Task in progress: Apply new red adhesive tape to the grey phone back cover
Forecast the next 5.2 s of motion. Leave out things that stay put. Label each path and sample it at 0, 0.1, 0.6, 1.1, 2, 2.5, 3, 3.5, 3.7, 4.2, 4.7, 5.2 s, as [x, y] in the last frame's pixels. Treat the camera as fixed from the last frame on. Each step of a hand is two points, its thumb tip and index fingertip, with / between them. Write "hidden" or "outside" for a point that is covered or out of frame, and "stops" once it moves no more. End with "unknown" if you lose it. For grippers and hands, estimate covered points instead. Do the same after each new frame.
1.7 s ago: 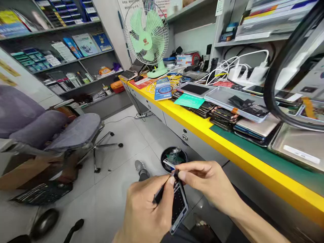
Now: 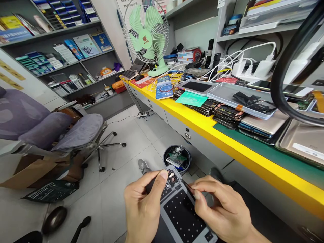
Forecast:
grey phone back cover: [181, 211] [181, 210] [175, 191] [173, 176] [184, 153] [183, 152] [188, 154] [186, 179] [188, 184] [187, 195] [174, 207] [141, 211]
black adhesive strip: hidden hidden hidden hidden hidden hidden hidden [191, 163] [195, 164] [210, 171] [205, 173] [193, 170]
left hand: [166, 171]/[171, 176] [164, 171]/[169, 176] [162, 173]/[166, 171] [170, 180]/[169, 166] [176, 175]/[181, 167] [177, 175]/[184, 165] [178, 177]/[188, 168] [171, 179]/[181, 172] [172, 179]/[181, 175] [162, 184]/[164, 184] [144, 188]/[148, 192] [116, 191]/[121, 197]
right hand: [197, 189]/[192, 192] [200, 191]/[194, 194] [202, 185]/[195, 175] [186, 170]/[178, 170] [186, 167]/[182, 169] [187, 166]/[184, 170] [189, 168]/[189, 172] [198, 170]/[199, 173] [202, 171]/[206, 172] [214, 171]/[222, 174] [217, 170]/[216, 170] [211, 159]/[214, 163]

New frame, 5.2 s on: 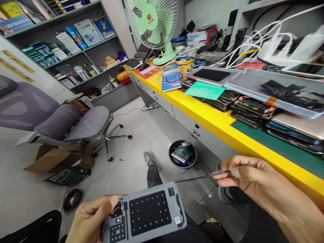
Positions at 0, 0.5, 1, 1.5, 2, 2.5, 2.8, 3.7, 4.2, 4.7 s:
grey phone back cover: [144, 216] [130, 186] [129, 178] [133, 177] [138, 192] [149, 198] [159, 197] [153, 237] outside outside
black adhesive strip: [204, 177] [182, 156] hidden hidden hidden hidden hidden hidden hidden hidden
left hand: [117, 194]/[123, 198] [115, 181]/[116, 181] [109, 174]/[115, 176] [112, 173]/[116, 178] [111, 183]/[117, 182] [116, 187]/[129, 184] [88, 211]/[132, 181] outside/[124, 192] unknown
right hand: [228, 167]/[232, 171] [181, 148]/[182, 149] [180, 142]/[183, 141] [168, 151]/[169, 153] [166, 187]/[172, 199] [181, 189]/[186, 208] [194, 190]/[196, 207] unknown

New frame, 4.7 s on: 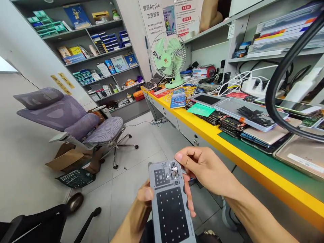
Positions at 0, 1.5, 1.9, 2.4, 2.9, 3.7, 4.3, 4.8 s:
grey phone back cover: [170, 204] [164, 186] [164, 189] [164, 188] [162, 187] [159, 179] [160, 164] [165, 159]
left hand: [152, 195]/[186, 179] [153, 166]/[186, 175] [155, 167]/[187, 178] [157, 165]/[187, 178] [155, 164]/[185, 178] [157, 159]/[178, 175] [159, 148]/[172, 158] [168, 147]/[172, 153]
right hand: [174, 154]/[181, 171] [158, 149]/[166, 158] [160, 159]/[163, 156] [161, 157]/[168, 164] [162, 146]/[168, 156] [169, 144]/[172, 144] [176, 150]/[176, 144] [179, 158]/[180, 156]

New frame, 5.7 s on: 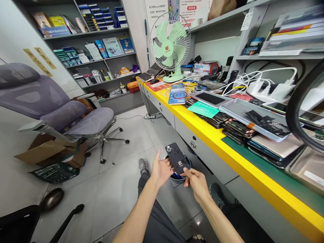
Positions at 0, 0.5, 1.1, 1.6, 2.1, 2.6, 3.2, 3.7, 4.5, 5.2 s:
grey phone back cover: [177, 159] [172, 159] [157, 159] [156, 162] [157, 159] [159, 162] [156, 157] [153, 150] [153, 139] [158, 141]
left hand: [166, 150]/[174, 153] [175, 153]/[175, 152] [177, 185]/[168, 143] [163, 195]/[165, 140] [165, 189]/[165, 140] [158, 193]/[168, 142] [155, 181]/[166, 138] [151, 163]/[162, 135] [140, 138]/[162, 138] [146, 140]/[169, 141]
right hand: [181, 167]/[180, 169] [176, 169]/[176, 168] [186, 169]/[182, 191] [190, 174]/[191, 188] [189, 160]/[186, 182] [191, 171]/[183, 188] [184, 167]/[183, 186] [174, 158]/[174, 160] [175, 153]/[176, 152] [168, 155]/[168, 167]

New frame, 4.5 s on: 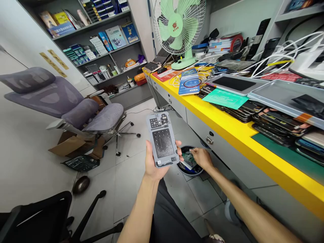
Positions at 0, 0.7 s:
left hand: [148, 138]/[174, 138] [155, 140]/[181, 141]
right hand: [187, 150]/[189, 148] [182, 158]/[181, 170]

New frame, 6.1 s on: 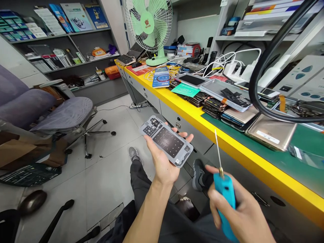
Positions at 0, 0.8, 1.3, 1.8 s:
grey phone back cover: [167, 140] [137, 136] [138, 136] [141, 136]
teal glue remover tool with metal rod: [224, 194] [188, 164] [189, 170] [190, 174]
left hand: [145, 135]/[167, 125] [131, 138]/[141, 128] [133, 137]/[141, 128] [137, 137]/[142, 127]
right hand: [204, 178]/[204, 164] [186, 163]/[183, 144] unknown

